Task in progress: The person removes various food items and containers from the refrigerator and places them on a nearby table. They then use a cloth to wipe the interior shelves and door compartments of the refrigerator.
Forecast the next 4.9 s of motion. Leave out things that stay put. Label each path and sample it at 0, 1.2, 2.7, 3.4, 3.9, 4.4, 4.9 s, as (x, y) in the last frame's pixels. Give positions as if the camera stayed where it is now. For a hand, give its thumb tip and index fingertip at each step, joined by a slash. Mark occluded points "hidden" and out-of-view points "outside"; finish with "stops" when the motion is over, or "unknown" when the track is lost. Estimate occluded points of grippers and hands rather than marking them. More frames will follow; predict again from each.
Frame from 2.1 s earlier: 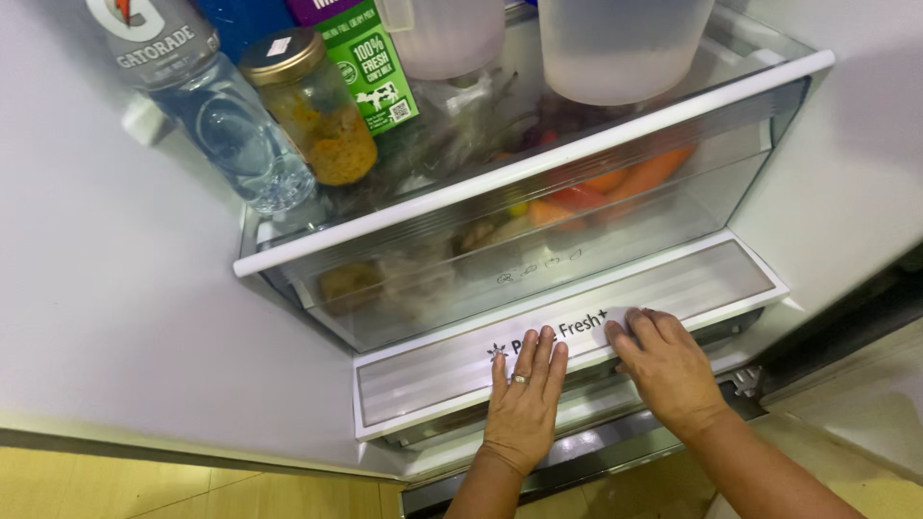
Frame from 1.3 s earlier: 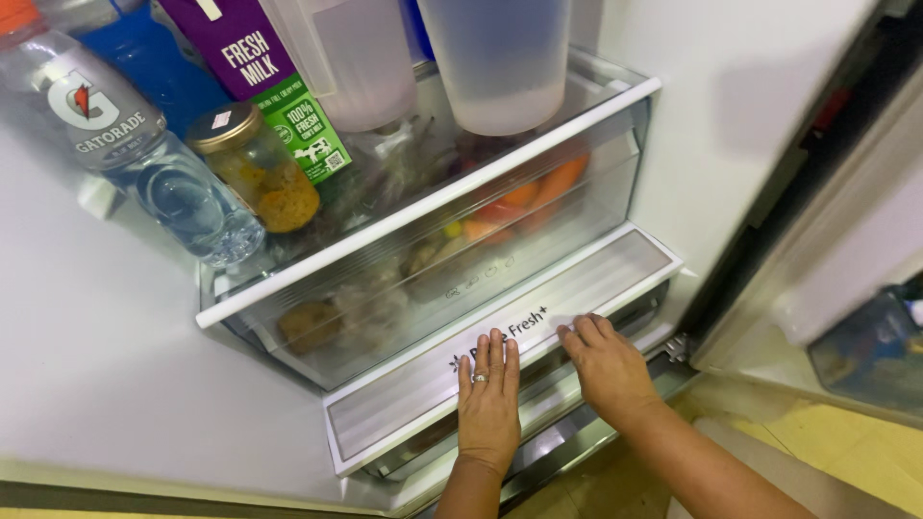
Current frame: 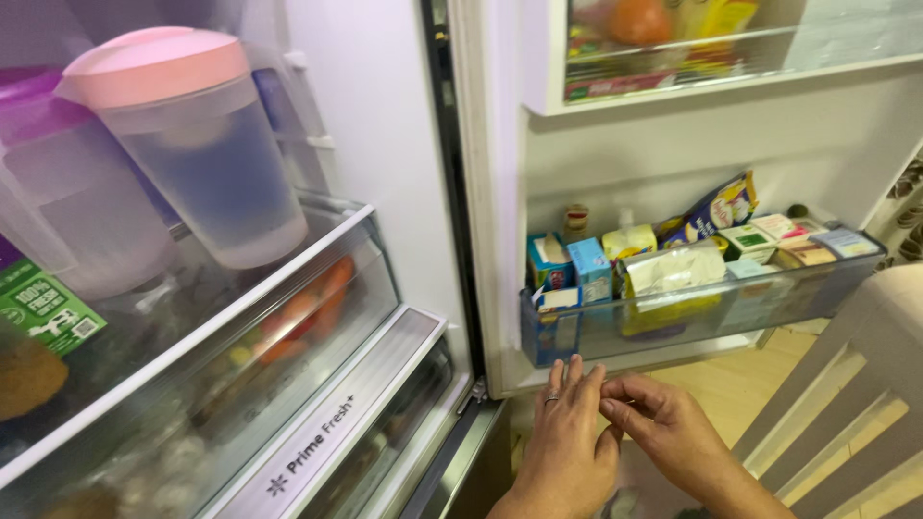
silver and yellow foil pack: (672, 284) (666, 294) (623, 253) (578, 349) (648, 335) (604, 330) (637, 313)
light blue Nestle cream carton: (590, 271) (590, 271) hidden (562, 272) (585, 250) (547, 244) (538, 282)
left hand: (613, 433)/(593, 367) (653, 289)/(639, 263) (631, 257)/(591, 256) (573, 358)/(545, 334) (633, 348)/(597, 313) (651, 329)/(613, 293) (621, 332)/(580, 295)
right hand: (607, 407)/(594, 399) (682, 286)/(678, 247) (700, 233)/(659, 211) (557, 298)/(566, 248) (591, 265)/(572, 216) (549, 276)/(563, 202) (586, 242)/(554, 227)

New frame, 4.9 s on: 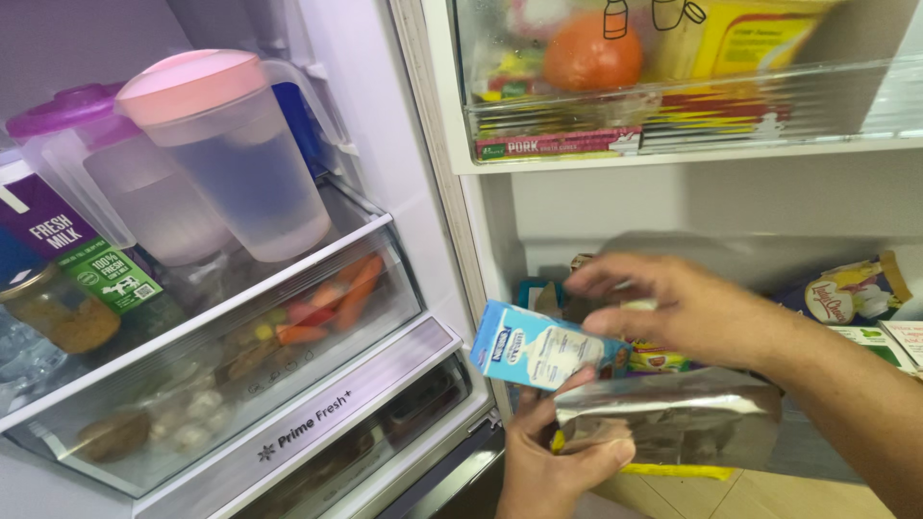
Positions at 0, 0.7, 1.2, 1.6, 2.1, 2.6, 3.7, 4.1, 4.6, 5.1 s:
silver and yellow foil pack: (668, 425) (645, 461) (642, 487) (641, 479) (638, 494) outside outside outside outside hidden
light blue Nestle cream carton: (545, 350) (533, 377) (527, 410) (523, 396) (515, 410) (503, 426) outside outside hidden hidden
yellow spouted pouch with white cap: (656, 355) (669, 329) (700, 359) (639, 362) (664, 366) (677, 397) outside outside hidden hidden
glass bottle of amber liquid with red and white cap: (608, 293) (608, 293) (608, 293) (589, 307) (605, 308) (614, 331) outside outside hidden hidden
left hand: (623, 450)/(594, 380) (597, 479)/(576, 408) (586, 507)/(565, 437) (591, 505)/(565, 425) outside/(557, 441) outside/(553, 459) outside outside unknown
right hand: (589, 330)/(567, 294) (657, 293)/(656, 281) (622, 284)/(649, 244) (566, 288)/(607, 274) (595, 270)/(640, 256) (612, 269)/(657, 249) outside outside unknown

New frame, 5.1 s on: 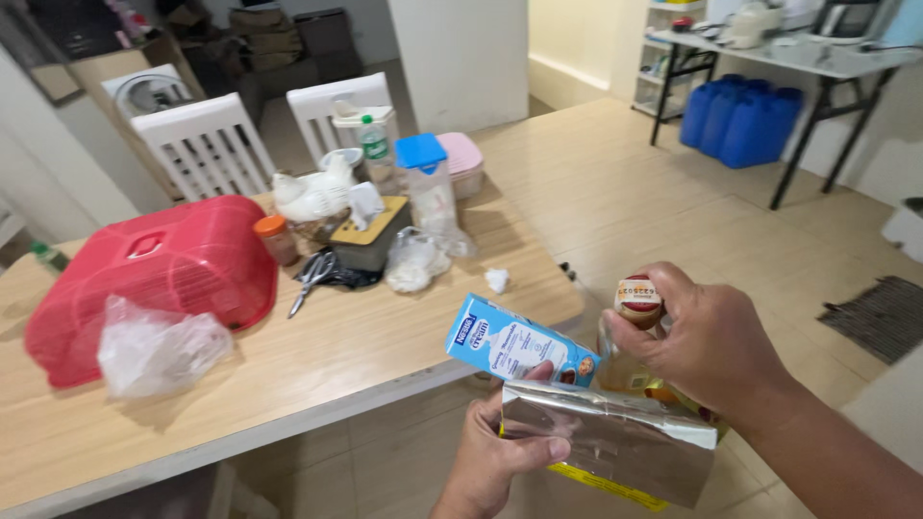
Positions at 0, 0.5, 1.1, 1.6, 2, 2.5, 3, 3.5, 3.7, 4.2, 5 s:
silver and yellow foil pack: (609, 443) (415, 368) (365, 354) (371, 343) (366, 336) (357, 335) (358, 333) (357, 333) (363, 335) (330, 295) (314, 280)
light blue Nestle cream carton: (521, 346) (345, 311) (302, 302) (316, 290) (312, 280) (301, 279) (305, 272) (304, 265) stops
yellow spouted pouch with white cap: (675, 396) (443, 323) (394, 299) (372, 283) (366, 281) (358, 273) (362, 276) (381, 290) (380, 289) (371, 280) (371, 280)
glass bottle of amber liquid with red and white cap: (627, 339) (429, 292) (371, 287) (350, 270) (349, 268) (343, 261) stops
left hand: (562, 450)/(554, 372) (407, 389)/(405, 355) (355, 380)/(359, 363) (363, 363)/(361, 357) (357, 357)/(357, 351) (354, 359)/(355, 338) (357, 360)/(357, 345) (355, 351)/(363, 336) (362, 354)/(349, 336) (369, 311)/(349, 297) (485, 278)/(480, 260)
right hand: (603, 321)/(635, 288) (439, 291)/(457, 263) (379, 294)/(390, 271) (356, 286)/(368, 270) (370, 296)/(383, 267) (381, 292)/(398, 280) (398, 294)/(408, 285) (421, 302)/(424, 299) (412, 307)/(416, 295) (407, 302)/(437, 270) (496, 283)/(514, 263)

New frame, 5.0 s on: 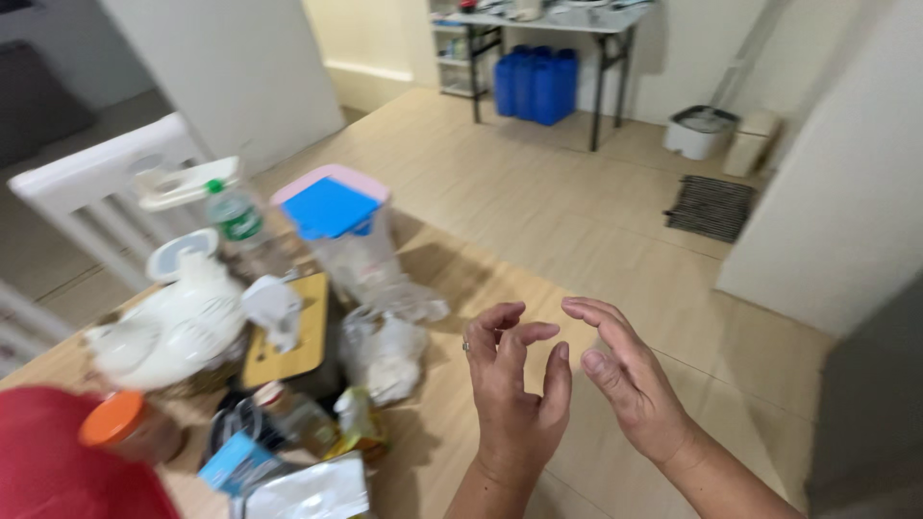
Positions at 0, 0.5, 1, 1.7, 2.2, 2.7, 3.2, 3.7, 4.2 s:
left hand: (562, 351)/(549, 330) outside outside unknown
right hand: (587, 352)/(568, 310) outside outside unknown

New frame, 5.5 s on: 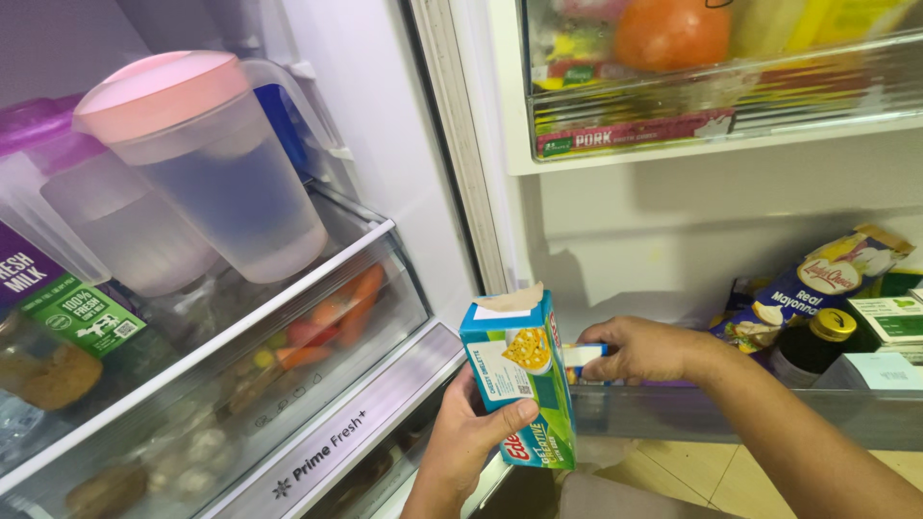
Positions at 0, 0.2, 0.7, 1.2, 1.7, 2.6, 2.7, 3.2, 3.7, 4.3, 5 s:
teal and green Eden cheese box: (519, 378) (531, 388) (654, 401) (692, 354) (732, 366) (651, 350) (620, 348) (572, 352) stops
small dark blue box with white flap: (588, 362) (606, 354) (611, 322) (625, 302) (655, 303) (569, 286) (542, 290) (496, 299) (500, 301) (499, 302) hidden
blue and yellow mayonnaise pouch: (815, 285) (815, 285) (815, 285) (815, 285) (795, 256) (794, 225) (755, 240) (665, 269) (653, 267) (645, 262) (639, 275)
plastic container with purple lid: (716, 362) (716, 362) (716, 362) (716, 362) (716, 362) (716, 362) (716, 362) (716, 362) (657, 342) (642, 345) (633, 337)
flattened dark blue condiment pouch: hidden hidden hidden hidden hidden (733, 304) (769, 284) (744, 287) stops
left hand: (532, 407)/(520, 359) (545, 421)/(533, 366) (631, 463)/(621, 372) (678, 407)/(651, 337) (723, 417)/(702, 344) (667, 387)/(650, 338) (643, 385)/(626, 338) (595, 383)/(576, 339) (593, 382)/(578, 344) (590, 381)/(577, 344) (584, 381)/(566, 337)
right hand: (583, 375)/(578, 366) (605, 357)/(605, 343) (636, 350)/(604, 308) (728, 253)/(694, 253) (815, 254)/(836, 232) (705, 258)/(676, 263) (678, 332)/(671, 314) (657, 372)/(646, 322) (637, 353)/(626, 315) (653, 341)/(681, 352) (628, 322)/(635, 335)

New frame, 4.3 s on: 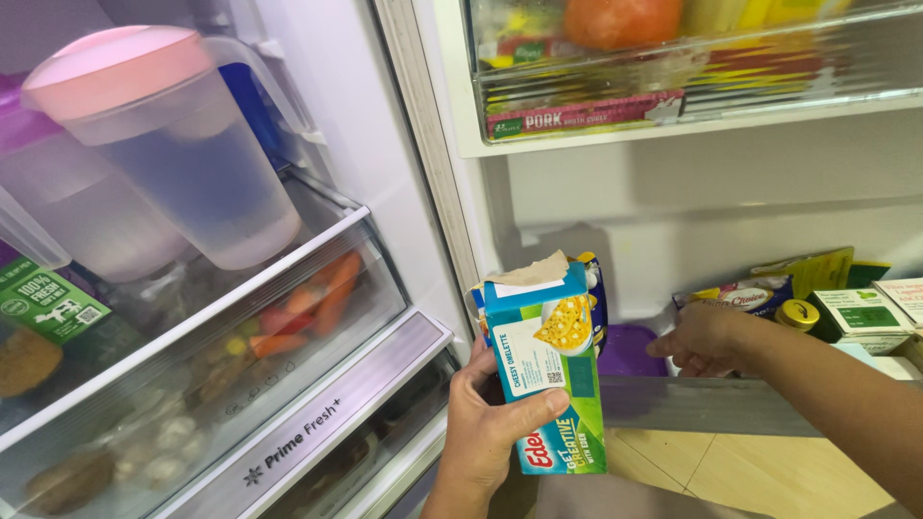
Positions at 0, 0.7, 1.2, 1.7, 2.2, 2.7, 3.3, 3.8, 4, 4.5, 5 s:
teal and green Eden cheese box: (547, 369) (541, 372) (480, 411) outside outside hidden hidden hidden hidden hidden hidden
blue and yellow mayonnaise pouch: (594, 293) (587, 305) (542, 363) outside hidden hidden hidden hidden hidden hidden hidden
plastic container with purple lid: (635, 355) (625, 349) (658, 329) (564, 437) outside hidden hidden hidden hidden hidden hidden
left hand: (561, 402)/(553, 361) (555, 401)/(542, 351) (505, 462)/(495, 393) outside outside unknown
right hand: (646, 351)/(676, 361) (619, 331)/(627, 344) (692, 278)/(702, 297) (607, 322)/(616, 332) (388, 444)/(408, 435) outside unknown

